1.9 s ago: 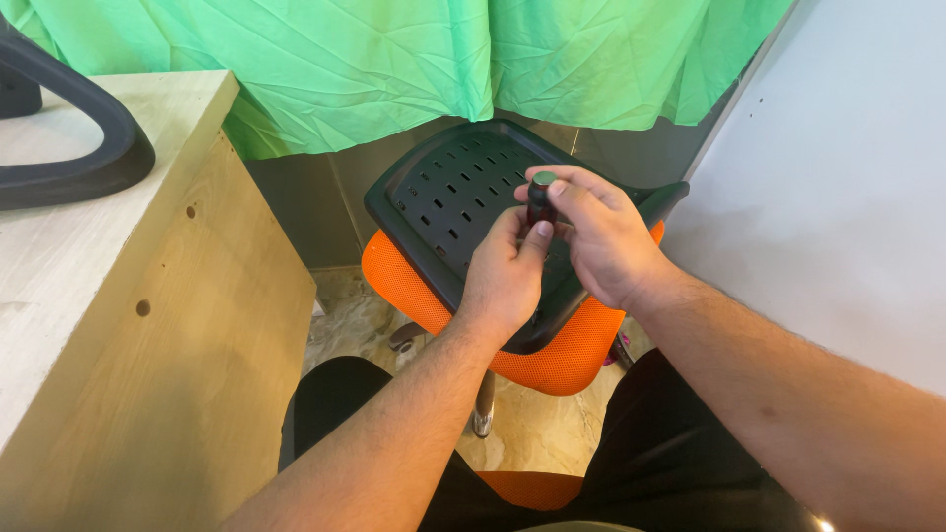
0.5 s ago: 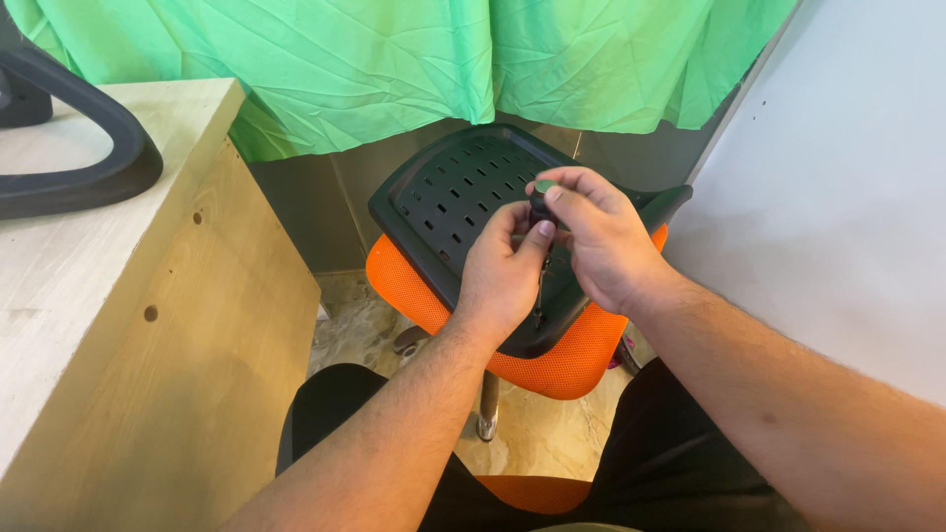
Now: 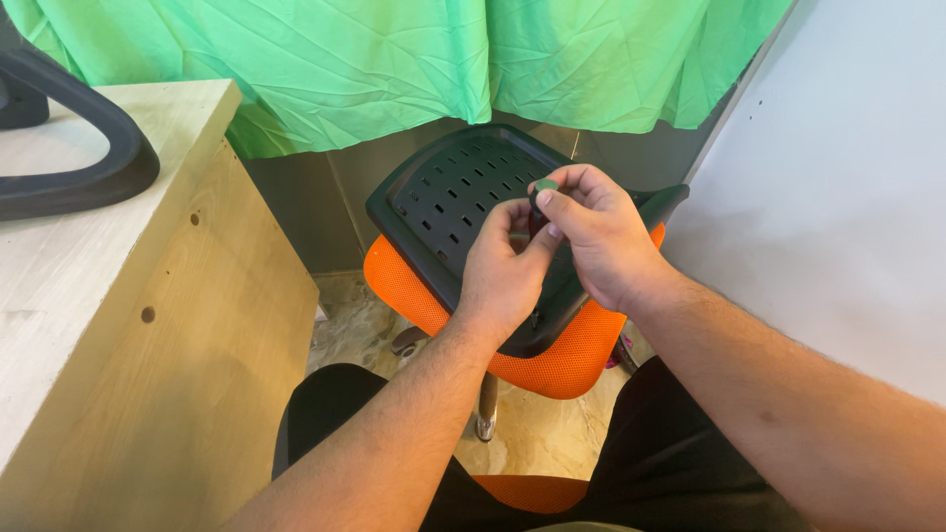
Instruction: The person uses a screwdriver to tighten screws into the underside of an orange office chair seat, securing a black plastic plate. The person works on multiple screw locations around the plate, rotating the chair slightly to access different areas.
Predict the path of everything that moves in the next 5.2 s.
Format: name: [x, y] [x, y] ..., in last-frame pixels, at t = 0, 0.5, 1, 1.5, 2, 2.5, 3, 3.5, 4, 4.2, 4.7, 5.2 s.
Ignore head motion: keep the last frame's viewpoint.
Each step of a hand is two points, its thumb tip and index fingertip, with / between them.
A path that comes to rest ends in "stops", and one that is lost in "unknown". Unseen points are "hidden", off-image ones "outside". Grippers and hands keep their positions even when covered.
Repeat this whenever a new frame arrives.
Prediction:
red and black screwdriver: [540, 222] [538, 224] [538, 224] [545, 238] stops
left hand: [553, 228]/[539, 211] [559, 230]/[551, 218] [547, 233]/[540, 223] [539, 318]/[530, 307] [537, 317]/[528, 311] [534, 313]/[533, 308] [535, 316]/[523, 312] [537, 316]/[537, 311] [538, 320]/[527, 318] [536, 316]/[538, 314] [536, 321]/[527, 318] [536, 314]/[535, 309]
right hand: [544, 185]/[542, 177] [557, 199]/[526, 191] [545, 197]/[541, 178] [561, 213]/[523, 167] [544, 215]/[519, 167] [540, 222]/[531, 190] [559, 201]/[534, 178] [544, 222]/[539, 184] [560, 210]/[536, 179] [550, 222]/[546, 185] [557, 209]/[531, 180] [548, 218]/[536, 183]

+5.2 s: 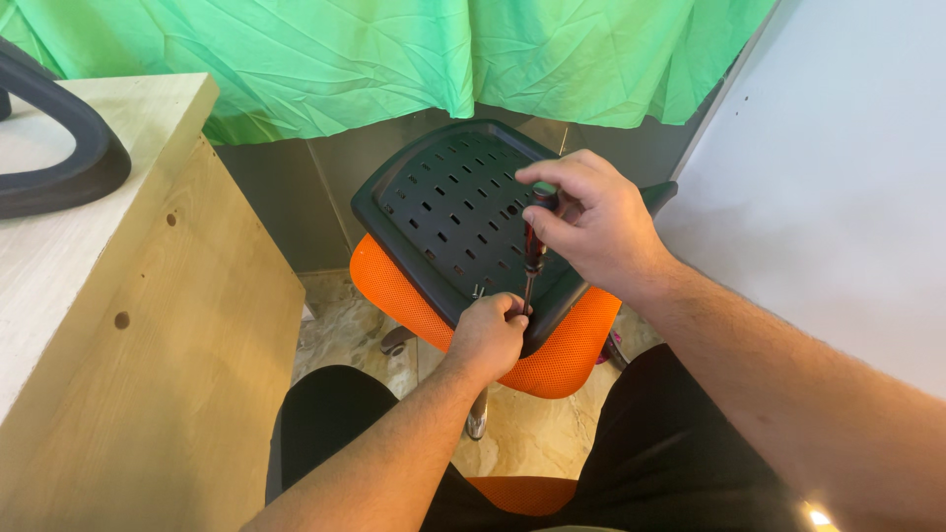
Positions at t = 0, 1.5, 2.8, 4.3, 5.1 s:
left hand: [527, 314]/[527, 308] [538, 245]/[525, 219] [539, 248]/[522, 221] [538, 252]/[528, 223] [546, 258]/[525, 230]
right hand: [538, 217]/[526, 181] [546, 194]/[529, 182] [546, 194]/[531, 183] [554, 204]/[533, 180] [536, 203]/[538, 188]

